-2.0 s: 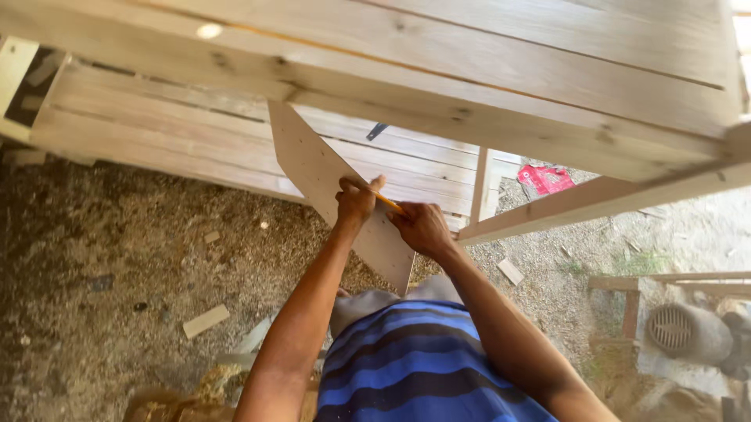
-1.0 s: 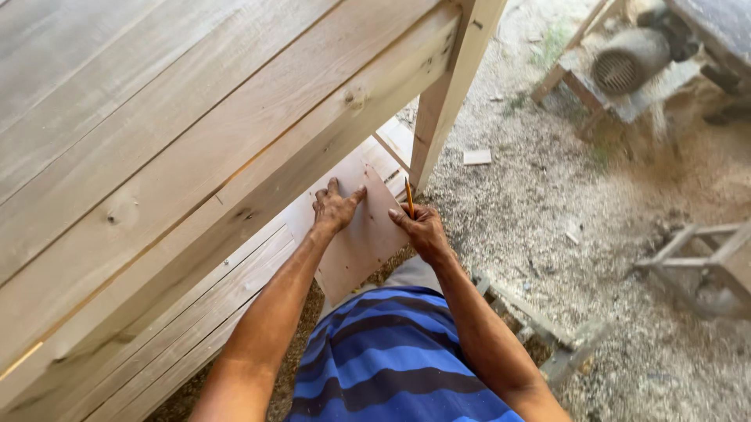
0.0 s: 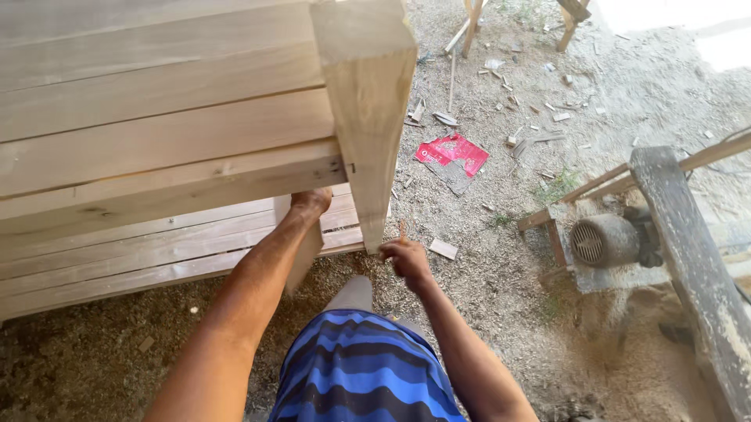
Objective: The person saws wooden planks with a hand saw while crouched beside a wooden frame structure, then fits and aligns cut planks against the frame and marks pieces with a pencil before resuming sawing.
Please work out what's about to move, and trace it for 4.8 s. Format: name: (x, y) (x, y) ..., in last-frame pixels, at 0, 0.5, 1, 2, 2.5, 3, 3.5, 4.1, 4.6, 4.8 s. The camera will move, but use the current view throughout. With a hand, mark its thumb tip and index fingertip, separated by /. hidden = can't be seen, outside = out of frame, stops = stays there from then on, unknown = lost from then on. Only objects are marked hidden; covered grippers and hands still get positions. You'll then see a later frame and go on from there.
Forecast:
plywood sheet: (300, 246) (326, 26) (308, 72) (268, 163) (292, 171) (293, 176) (295, 177) (292, 178) (294, 184) (296, 184)
orange pencil: (402, 231) (350, 94) (332, 112) (308, 137) (309, 150) (332, 131) (317, 124) (300, 117) stops
left hand: (327, 175)/(322, 179) (333, 178)/(328, 186) (324, 280)/(336, 286) (318, 202)/(319, 201) (323, 197)/(323, 197) (362, 207)/(366, 211) (340, 233)/(335, 245) (328, 225)/(322, 244) (322, 219)/(320, 233) (329, 226)/(329, 237)
right hand: (383, 244)/(377, 244) (340, 102)/(339, 115) (298, 130)/(297, 125) (308, 158)/(315, 151) (315, 165)/(317, 167) (330, 137)/(330, 140) (313, 129)/(311, 123) (304, 124)/(299, 114) (308, 127)/(303, 115) (310, 127)/(307, 117)

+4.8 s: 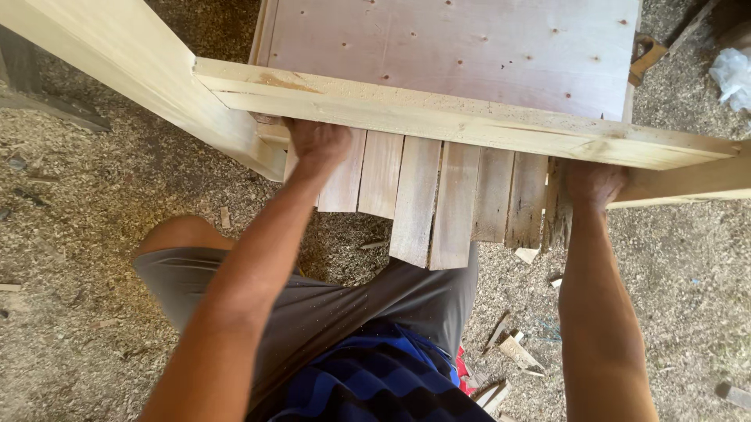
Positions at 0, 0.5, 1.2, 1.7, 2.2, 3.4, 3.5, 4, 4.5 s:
plywood sheet: (452, 49) (446, 56) (446, 55) (443, 56) (445, 62) (444, 68) stops
orange pencil: (603, 117) hidden hidden (498, 153) (454, 153) (570, 116) (583, 115) (605, 113) (602, 114)
left hand: (342, 100)/(326, 101) (283, 112)/(278, 110) (273, 129)/(268, 121) (283, 116)/(272, 113) (277, 119)/(267, 107) (403, 147)/(381, 122) (403, 147)/(379, 121) (402, 151)/(379, 126) (401, 153)/(375, 128)
right hand: (576, 131)/(600, 135) (593, 168)/(604, 151) (599, 158)/(604, 142) (513, 156)/(515, 141) (459, 160)/(471, 137) (549, 126)/(566, 128) (559, 120)/(592, 121) (569, 125)/(593, 127) (565, 130)/(594, 137)

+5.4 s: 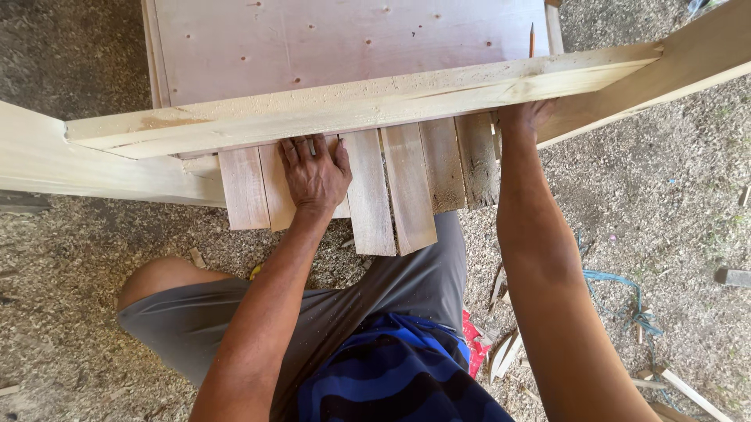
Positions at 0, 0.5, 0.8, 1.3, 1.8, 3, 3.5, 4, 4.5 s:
plywood sheet: (356, 47) (361, 49) (355, 48) (358, 45) (361, 25) (353, 39) (357, 40) (357, 39) (353, 47)
orange pencil: (532, 43) (543, 41) (531, 45) (537, 44) (496, 45) (419, 115) (422, 115) (422, 116) (418, 123)
left hand: (342, 146)/(311, 127) (344, 144)/(318, 128) (343, 144)/(307, 123) (343, 148)/(316, 130) (347, 136)/(316, 122) (257, 120)/(196, 134) (259, 121)/(204, 132) (299, 118)/(260, 106) (367, 99)/(358, 70)
right hand: (506, 69)/(540, 61) (525, 58)/(545, 61) (508, 73)/(530, 76) (510, 76)/(533, 80) (473, 67)/(500, 57) (403, 116)/(418, 90) (405, 117)/(425, 93) (408, 117)/(426, 92) (404, 125)/(408, 101)

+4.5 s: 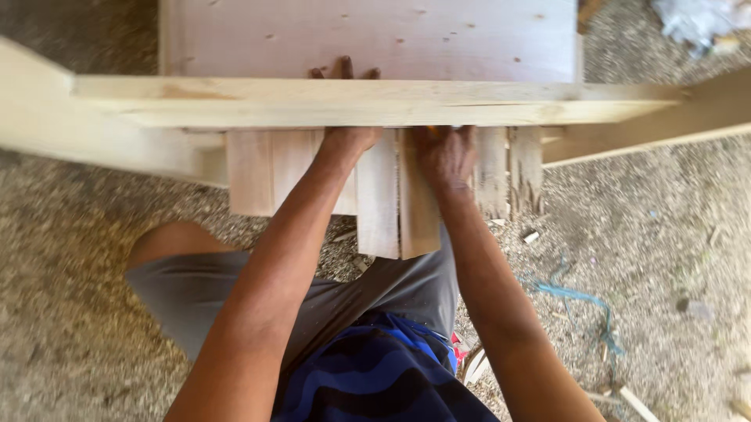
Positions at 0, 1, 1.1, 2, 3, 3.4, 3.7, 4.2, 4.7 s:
plywood sheet: (378, 41) (373, 47) (373, 48) (376, 46) (389, 34) (392, 29) (392, 31) (393, 33) (381, 35)
orange pencil: (432, 128) (519, 150) (517, 154) (511, 136) (270, 150) (265, 139) (271, 138) (309, 142) (314, 142)
left hand: (385, 96)/(380, 65) (400, 115)/(411, 87) (403, 114)/(410, 84) (401, 122)/(413, 95) (418, 111)/(407, 82) (417, 108)/(391, 67) (412, 112)/(392, 72) (405, 113)/(400, 80) (406, 118)/(403, 85)
right hand: (417, 128)/(424, 104) (514, 150)/(519, 151) (512, 151)/(518, 158) (517, 133)/(539, 125) (262, 151)/(256, 136) (258, 140)/(251, 130) (257, 135)/(258, 131) (299, 162)/(298, 161) (308, 169)/(309, 170)

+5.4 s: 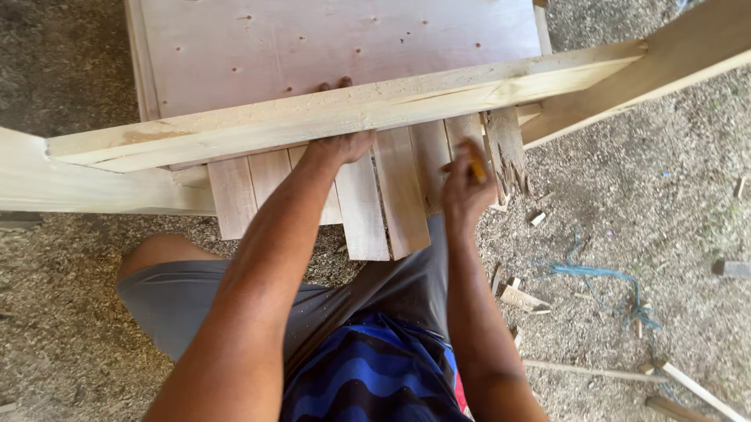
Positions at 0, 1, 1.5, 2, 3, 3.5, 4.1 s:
plywood sheet: (343, 49) (346, 67) (346, 68) (341, 65) (352, 47) (344, 30) (383, 38)
orange pencil: (476, 168) (483, 130) (362, 155) (419, 146) (413, 137) (425, 126) (412, 129)
left hand: (375, 119)/(376, 87) (390, 115)/(391, 100) (385, 122)/(394, 104) (368, 119)/(372, 82) (194, 90)/(149, 97) (223, 97)/(185, 94) (244, 124)/(223, 122)
right hand: (468, 150)/(463, 141) (482, 120)/(490, 123) (358, 154)/(366, 135) (402, 146)/(401, 145) (401, 125)/(395, 123) (403, 120)/(398, 120) (394, 116)/(393, 127)

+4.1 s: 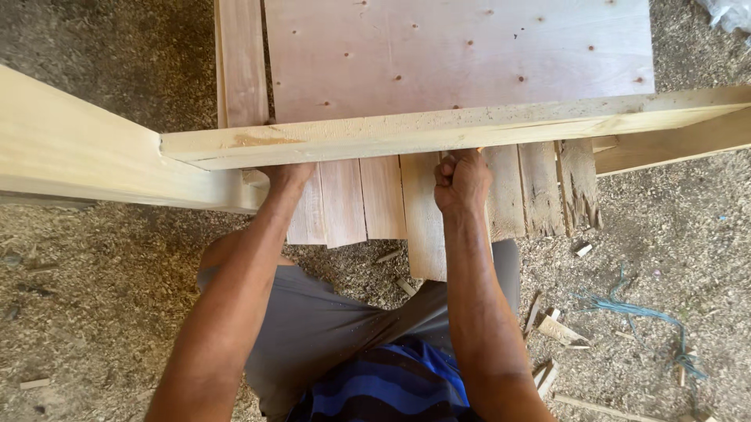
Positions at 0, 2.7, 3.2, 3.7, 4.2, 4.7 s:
plywood sheet: (460, 59) hidden outside (168, 415) hidden hidden
orange pencil: (479, 150) (508, 31) outside outside hidden hidden
right hand: (462, 136)/(459, 147) (505, 44)/(544, 14) unknown

